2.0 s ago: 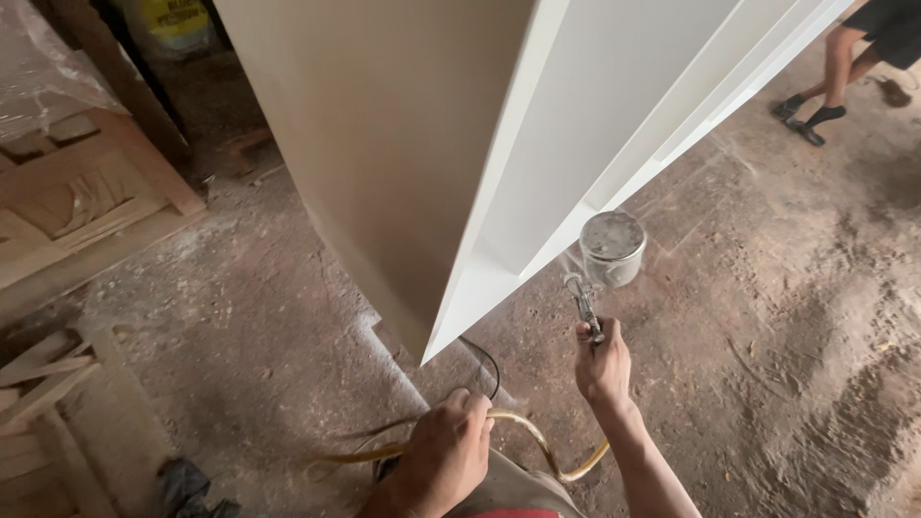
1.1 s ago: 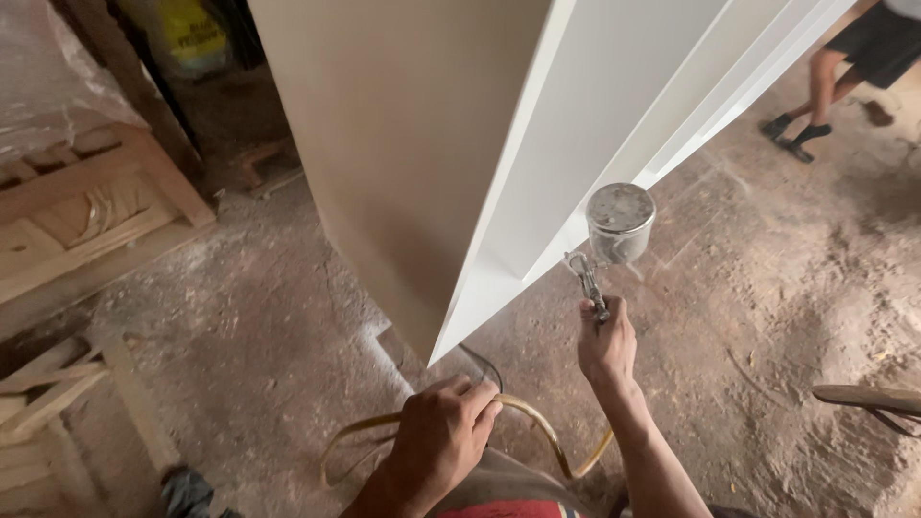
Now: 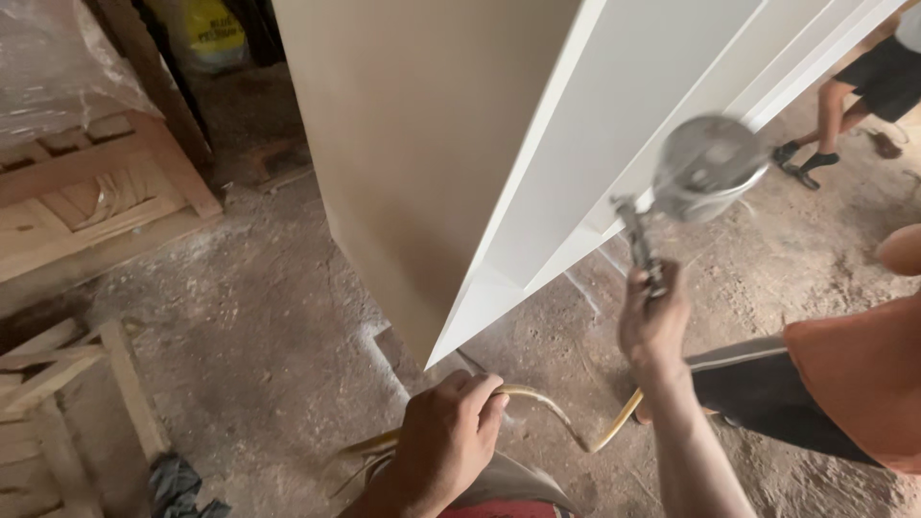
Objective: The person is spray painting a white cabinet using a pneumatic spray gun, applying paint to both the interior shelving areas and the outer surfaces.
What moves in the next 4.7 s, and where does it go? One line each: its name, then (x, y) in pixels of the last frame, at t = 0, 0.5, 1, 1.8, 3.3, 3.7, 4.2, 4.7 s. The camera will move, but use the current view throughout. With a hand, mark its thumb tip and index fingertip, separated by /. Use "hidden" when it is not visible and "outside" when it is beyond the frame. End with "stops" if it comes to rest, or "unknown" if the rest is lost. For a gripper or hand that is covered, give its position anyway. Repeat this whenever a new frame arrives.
metal spray gun with paint cup: (676, 194) (559, 270) (564, 236) (803, 16) (572, 178) (736, 14) (640, 80) (512, 213)
yellow air hose: (515, 390) (518, 398) (518, 377) (527, 352) (538, 356) (554, 339) (558, 342) (550, 347)
left hand: (504, 401)/(495, 388) (516, 402)/(501, 404) (513, 384)/(498, 385) (520, 370)/(505, 356) (531, 367)/(519, 361) (547, 361)/(534, 345) (554, 361)/(541, 348) (544, 357)/(532, 363)
right hand: (642, 274)/(647, 273) (553, 316)/(565, 318) (559, 284)/(572, 287) (754, 114)/(747, 107) (566, 232)/(575, 237) (701, 94)/(701, 98) (612, 153)/(619, 156) (513, 254)/(528, 255)

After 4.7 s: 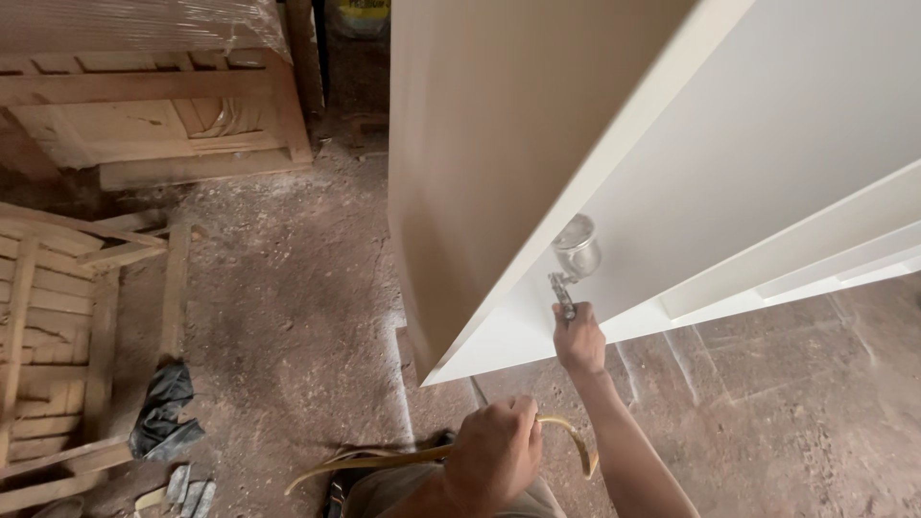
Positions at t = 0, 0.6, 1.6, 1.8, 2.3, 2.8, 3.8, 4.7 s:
metal spray gun with paint cup: (573, 265) (652, 212) (583, 273) (562, 284) (573, 262) (722, 121) (600, 120) (519, 241)
yellow air hose: (550, 419) (546, 423) (560, 399) (557, 398) (549, 396) (569, 394) (539, 393) (534, 399)
left hand: (539, 427)/(525, 427) (535, 439)/(517, 430) (554, 411)/(538, 402) (549, 407)/(536, 401) (538, 413)/(524, 400) (558, 416)/(544, 398) (522, 417)/(518, 388) (521, 416)/(510, 406)
right hand: (558, 306)/(574, 313) (617, 262)/(628, 269) (574, 275)/(590, 283) (552, 285)/(568, 290) (568, 262)/(577, 267) (642, 185)/(649, 189) (545, 188)/(574, 186) (502, 272)/(520, 277)

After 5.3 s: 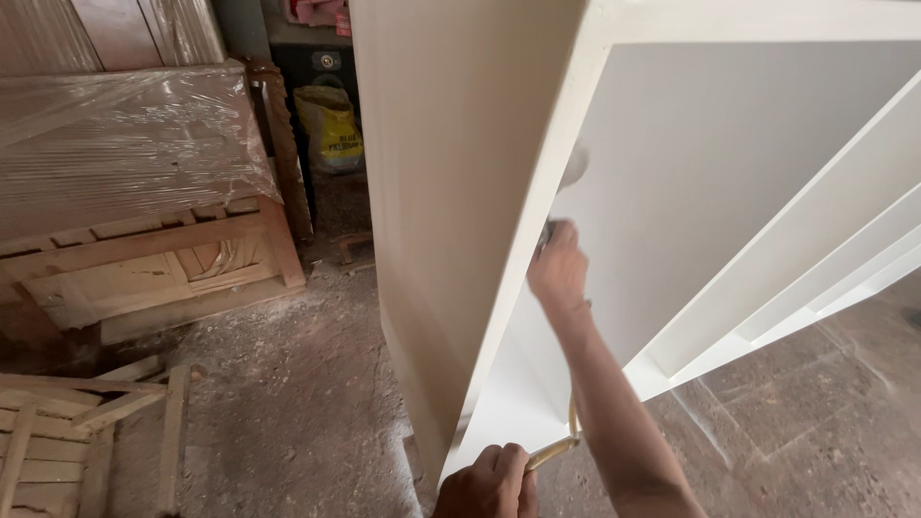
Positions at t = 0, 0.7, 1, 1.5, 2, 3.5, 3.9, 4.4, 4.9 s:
metal spray gun with paint cup: (564, 181) (529, 304) (548, 284) (684, 133) (599, 221) (654, 187) (563, 280) (569, 286) (746, 189)
yellow air hose: (545, 455) (547, 458) (557, 482) (558, 465) (563, 485) (560, 487) (556, 494) (535, 498) (540, 507)
left hand: (525, 484)/(516, 471) (531, 478)/(519, 464) (543, 496)/(530, 478) (541, 493)/(528, 481) (548, 501)/(533, 492) (545, 506)/(530, 496) (545, 513)/(528, 499) (525, 515)/(508, 502) outside/(508, 517)
right hand: (538, 237)/(552, 232) (524, 304)/(534, 306) (530, 316)/(547, 318) (622, 201)/(634, 207) (574, 276)/(587, 285) (614, 248)/(622, 259) (548, 327)/(562, 335) (553, 330)/(566, 339) (676, 260)/(673, 267)

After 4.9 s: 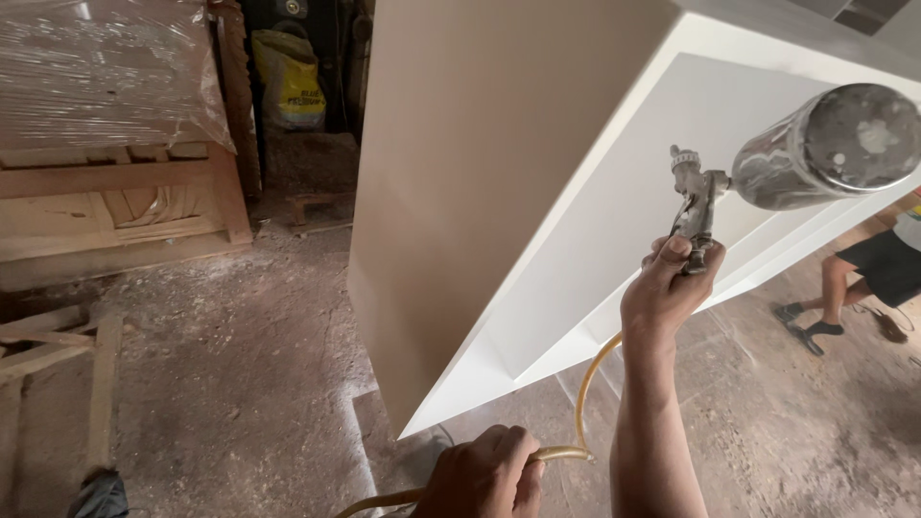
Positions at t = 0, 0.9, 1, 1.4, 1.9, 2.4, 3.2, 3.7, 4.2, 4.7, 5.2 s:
metal spray gun with paint cup: (751, 178) (667, 194) (684, 184) (700, 178) (653, 191) (609, 282) (657, 244) (545, 302) (597, 154) (491, 232) (523, 229)
yellow air hose: (553, 452) (520, 473) (520, 473) (518, 467) (514, 464) (509, 485) (509, 468) (507, 451) (548, 410) (531, 400) (516, 422)
left hand: (536, 468)/(523, 461) (506, 486)/(497, 476) (504, 486)/(497, 475) (499, 481)/(494, 466) (495, 483)/(489, 471) (491, 488)/(484, 479) (498, 477)/(489, 471) (494, 452)/(483, 449) (533, 428)/(525, 421) (516, 420)/(511, 410) (498, 427)/(490, 427)
right hand: (685, 237)/(674, 245) (619, 250)/(605, 259) (627, 237)/(615, 246) (637, 228)/(628, 234) (595, 230)/(593, 241) (578, 328)/(573, 330) (620, 295)/(618, 300) (527, 337)/(535, 349) (554, 208)/(572, 213) (476, 267)/(499, 271) (485, 273)/(497, 268)

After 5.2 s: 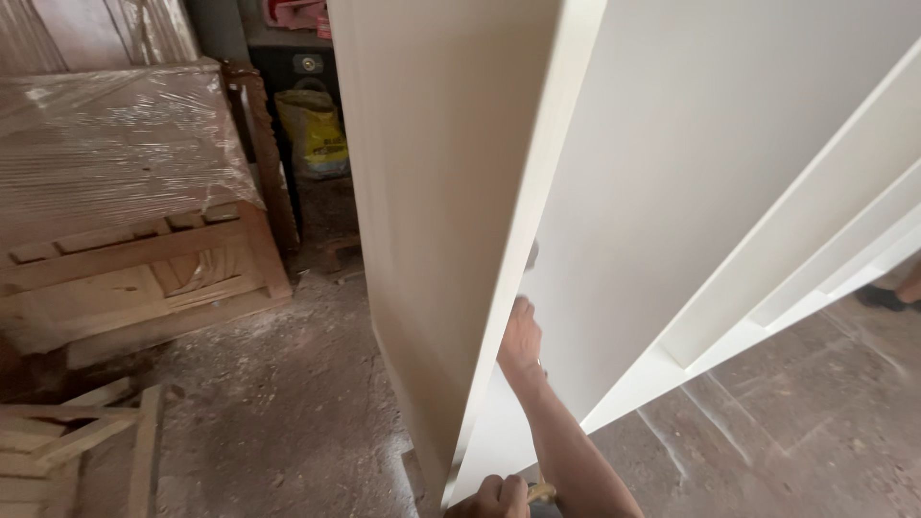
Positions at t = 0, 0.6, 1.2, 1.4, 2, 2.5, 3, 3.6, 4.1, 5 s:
metal spray gun with paint cup: (531, 256) (597, 92) (547, 292) (588, 228) (653, 245) (571, 340) (688, 281) (785, 254) (635, 339) (652, 334)
yellow air hose: (540, 491) (521, 487) outside outside outside outside outside outside outside outside
left hand: (519, 498)/(508, 499) (496, 508)/(492, 493) outside/(487, 510) outside/(483, 517) outside outside outside outside outside outside
right hand: (492, 311)/(507, 303) (521, 196)/(542, 182) (523, 335)/(531, 346) (547, 279)/(557, 282) (607, 310)/(615, 324) (555, 383)/(572, 399) (651, 356)/(659, 365) (720, 335)/(727, 333) (609, 400)/(626, 414) (629, 399)/(643, 406)

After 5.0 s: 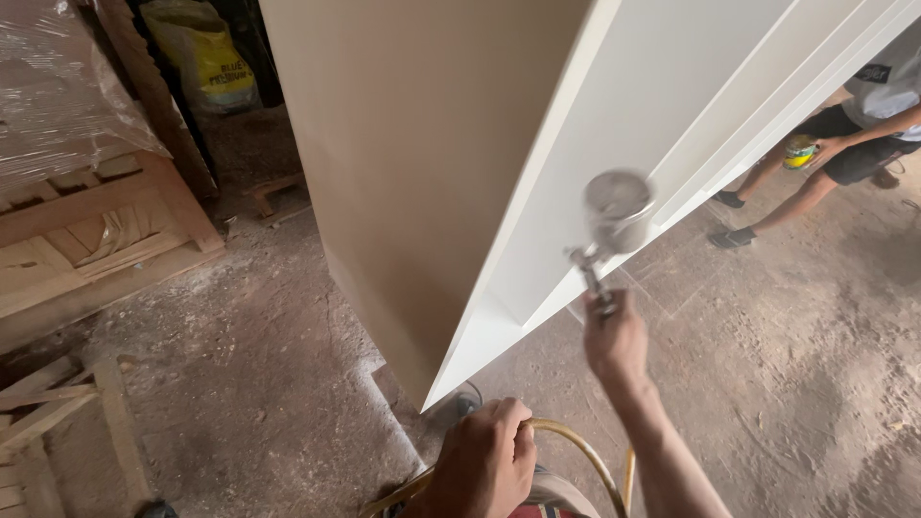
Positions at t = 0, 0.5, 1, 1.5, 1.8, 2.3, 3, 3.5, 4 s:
metal spray gun with paint cup: (607, 239) (855, 105) (666, 223) (593, 298) (805, 172) (815, 275) (741, 247) (678, 104) (682, 71)
yellow air hose: (544, 424) (544, 418) (551, 436) (554, 442) (568, 421) (602, 458) (669, 503) (638, 435) (647, 384)
left hand: (530, 431)/(521, 425) (530, 433)/(523, 418) (537, 444)/(531, 431) (542, 446)/(534, 438) (546, 429)/(541, 421) (585, 450)/(574, 449) (654, 513)/(629, 505) (604, 454)/(612, 428) (623, 399)/(620, 379)
right hand: (594, 296)/(604, 301) (795, 191)/(802, 170) (638, 289)/(641, 298) (589, 349)/(602, 361) (759, 256)/(759, 257) (796, 355)/(762, 340) (702, 325)/(692, 314) (619, 172)/(607, 194) (622, 146)/(616, 160)

